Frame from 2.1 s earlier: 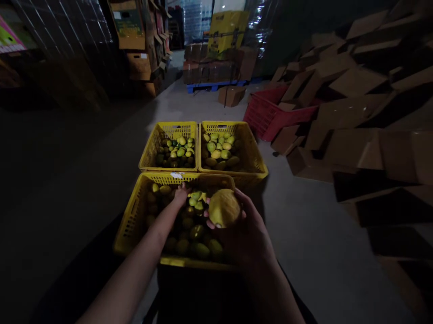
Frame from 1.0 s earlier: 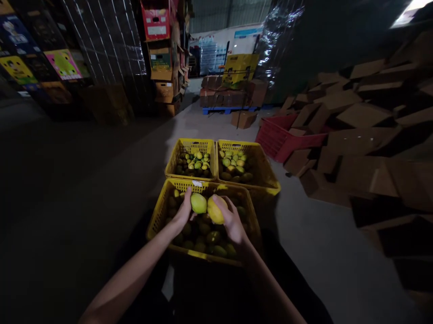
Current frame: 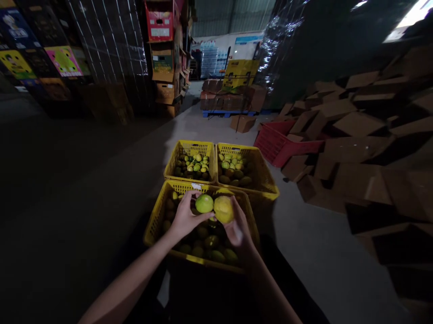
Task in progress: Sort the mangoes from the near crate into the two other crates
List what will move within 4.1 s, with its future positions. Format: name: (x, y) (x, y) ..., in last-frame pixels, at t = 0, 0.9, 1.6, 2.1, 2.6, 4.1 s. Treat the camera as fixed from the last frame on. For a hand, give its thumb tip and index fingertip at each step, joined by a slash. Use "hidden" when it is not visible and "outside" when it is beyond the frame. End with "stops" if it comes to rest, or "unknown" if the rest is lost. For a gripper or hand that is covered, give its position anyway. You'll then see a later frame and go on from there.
large yellow mango: (224, 209) (222, 209) (219, 211) (226, 199) hidden (223, 201)
left hand: (213, 214)/(203, 195) (205, 201)/(204, 196) (197, 193)/(204, 202) (210, 209)/(202, 194) (208, 206)/(206, 197) (205, 210)/(200, 189)
right hand: (229, 198)/(223, 197) (228, 200)/(220, 199) (222, 196)/(217, 204) (216, 206)/(229, 193) unknown

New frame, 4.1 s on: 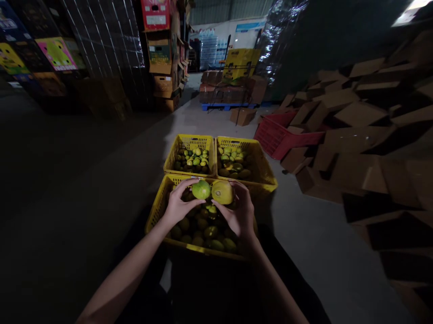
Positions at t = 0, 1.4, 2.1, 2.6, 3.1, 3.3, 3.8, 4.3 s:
large yellow mango: (222, 193) (208, 204) (206, 205) (218, 200) (250, 199) (242, 198) (199, 232) (238, 162)
small green mango: (201, 190) (193, 194) (187, 200) (190, 201) (201, 195) hidden hidden hidden
left hand: (205, 201)/(199, 181) (191, 182)/(199, 183) (185, 181)/(189, 187) (190, 189)/(195, 192) (188, 183)/(189, 188) (190, 195)/(186, 195) (189, 225)/(191, 221) unknown
right hand: (214, 202)/(229, 184) (211, 193)/(200, 197) (197, 217)/(203, 193) (222, 192)/(216, 190) (257, 187)/(253, 186) (248, 188)/(243, 188) (202, 209)/(200, 216) (245, 185)/(243, 185)

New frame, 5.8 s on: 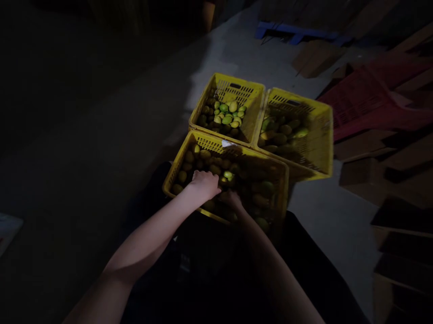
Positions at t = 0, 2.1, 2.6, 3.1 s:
pale green-yellow mango: hidden hidden (227, 164) (262, 200)

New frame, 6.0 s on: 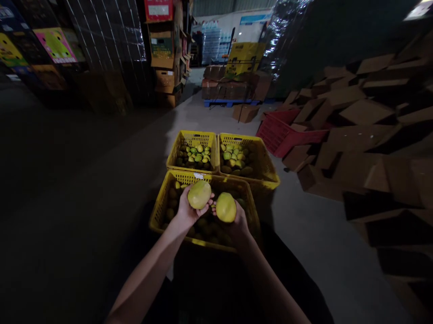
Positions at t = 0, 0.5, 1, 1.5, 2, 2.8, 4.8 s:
glossy yellow mango: (226, 207) (222, 201) (221, 200) (222, 200) (221, 198) (226, 205) (203, 183)
pale green-yellow mango: (199, 194) (199, 192) (202, 190) (204, 194) (201, 194) (199, 196) (177, 189)
left hand: (194, 184)/(208, 188) (191, 181)/(203, 183) (195, 180)/(201, 183) (217, 204)/(208, 185) (199, 181)/(201, 183) (192, 182)/(201, 186) (172, 184)/(175, 175)
right hand: (220, 202)/(222, 196) (230, 190)/(218, 194) (220, 194)/(215, 194) (212, 211)/(220, 193) (222, 199)/(222, 191) (214, 211)/(225, 194) (209, 173)/(200, 177)

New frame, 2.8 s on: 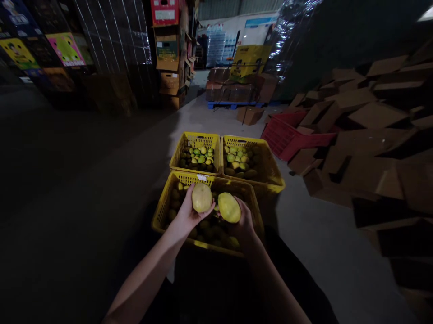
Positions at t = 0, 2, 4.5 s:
glossy yellow mango: (229, 208) (205, 185) hidden
pale green-yellow mango: (202, 198) (180, 191) hidden
left hand: (195, 184)/(204, 187) (175, 185)/(178, 176) unknown
right hand: (217, 213)/(228, 197) (212, 175)/(204, 179) (231, 222)/(228, 215)

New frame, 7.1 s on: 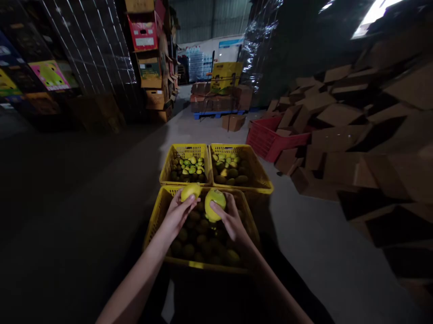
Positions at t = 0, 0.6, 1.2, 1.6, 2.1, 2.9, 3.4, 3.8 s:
large yellow-green mango: (215, 204) (217, 209) (220, 217) (222, 217) (214, 213) (212, 213) (213, 214) (215, 215)
small yellow mango: (191, 193) (199, 201) (183, 208) (186, 212) (189, 207) (191, 206) (189, 210) (188, 212)
left hand: (198, 196)/(195, 191) (208, 211)/(205, 189) (183, 196)/(186, 198) (187, 199)/(189, 201) (186, 200)/(191, 198) (188, 197)/(196, 197) stops
right hand: (210, 203)/(219, 196) (209, 210)/(215, 195) (222, 200)/(216, 202) (225, 200)/(217, 204) (217, 201)/(212, 204) (213, 201)/(209, 206) (214, 200)/(210, 206) (215, 201)/(208, 203)

